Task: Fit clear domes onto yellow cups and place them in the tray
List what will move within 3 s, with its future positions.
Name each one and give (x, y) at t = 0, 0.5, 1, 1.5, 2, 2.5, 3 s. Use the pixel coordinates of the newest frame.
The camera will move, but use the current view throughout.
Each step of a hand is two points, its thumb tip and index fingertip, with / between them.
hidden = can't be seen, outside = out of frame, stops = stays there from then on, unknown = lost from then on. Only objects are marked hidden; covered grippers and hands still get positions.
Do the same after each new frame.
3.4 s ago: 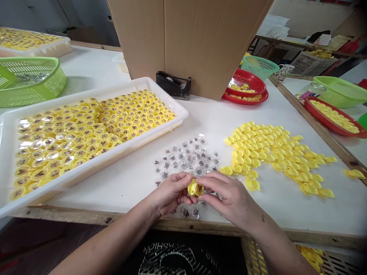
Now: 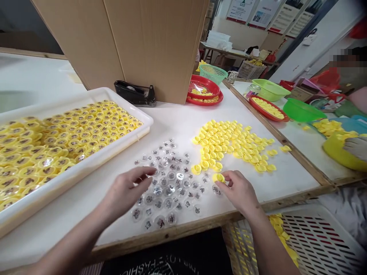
yellow plastic cup: (218, 178) (164, 179) (163, 179) (162, 184) (156, 190) stops
clear printed dome: hidden hidden (194, 182) (176, 178) (167, 186) stops
left hand: (154, 179)/(158, 172) (164, 174)/(168, 171) (163, 177)/(169, 172) (167, 181)/(171, 176) (167, 180)/(169, 183) (165, 182)/(172, 182) (166, 181)/(173, 184)
right hand: (217, 180)/(219, 177) (192, 186)/(193, 181) (195, 185)/(195, 183) (184, 186)/(177, 179) (172, 188)/(165, 185) (175, 189)/(162, 187) (173, 188)/(162, 186)

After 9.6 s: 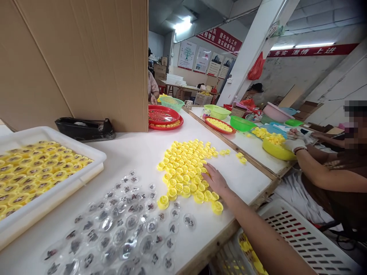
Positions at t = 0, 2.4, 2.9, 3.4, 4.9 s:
yellow plastic cup: hidden hidden (151, 214) (125, 229) (125, 235)
right hand: (204, 172)/(204, 165) (202, 170)/(203, 167) (155, 215)/(155, 209) (180, 210)/(174, 217) (131, 233)/(127, 227)

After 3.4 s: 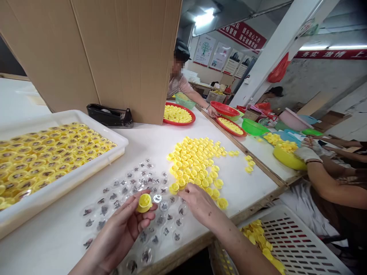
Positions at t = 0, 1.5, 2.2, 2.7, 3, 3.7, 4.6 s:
yellow plastic cup: (144, 202) (146, 207) (144, 212) (147, 212) (146, 214) (145, 215) (144, 209)
clear printed dome: hidden (153, 206) (149, 209) (152, 207) (147, 212) (146, 213) (144, 210)
left hand: (141, 202)/(148, 193) (143, 201)/(151, 196) (143, 200)/(146, 201) (143, 203)/(153, 209) (142, 205)/(152, 208) (142, 207)/(148, 209) (145, 213)/(146, 203)
right hand: (189, 196)/(183, 202) (152, 205)/(148, 200) (149, 216)/(143, 207) (154, 213)/(146, 204) (153, 216)/(141, 208) (151, 214)/(140, 211) (144, 217)/(146, 206)

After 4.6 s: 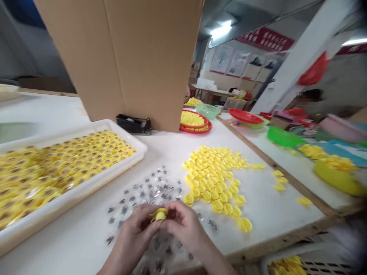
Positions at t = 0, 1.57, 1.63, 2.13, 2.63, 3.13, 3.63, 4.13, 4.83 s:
yellow plastic cup: (161, 215) (74, 177) (75, 177) hidden hidden hidden hidden hidden hidden
clear printed dome: (161, 215) (74, 177) (75, 177) hidden hidden hidden hidden hidden hidden
yellow plastic cup: hidden hidden hidden hidden hidden hidden (197, 194) (195, 191) (156, 214)
left hand: (162, 220)/(163, 209) (71, 183)/(81, 176) (72, 179)/(80, 172) (48, 170)/(56, 164) (46, 168)/(55, 166) (140, 199)/(145, 193) (149, 205)/(154, 202) (149, 209)/(156, 205) (159, 209)/(162, 207)

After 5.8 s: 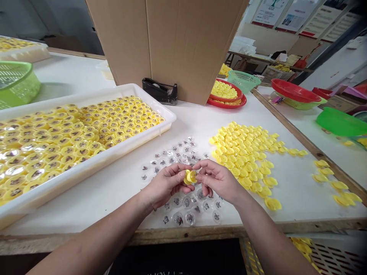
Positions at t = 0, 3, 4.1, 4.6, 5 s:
yellow plastic cup: (190, 177) (82, 116) hidden hidden hidden
clear printed dome: (196, 175) (81, 116) hidden hidden hidden
yellow plastic cup: hidden hidden (207, 150) (167, 152) (168, 155)
left hand: (188, 173)/(191, 171) (81, 117)/(83, 119) (177, 162)/(177, 152) (175, 158)/(170, 150) (175, 160)/(169, 153)

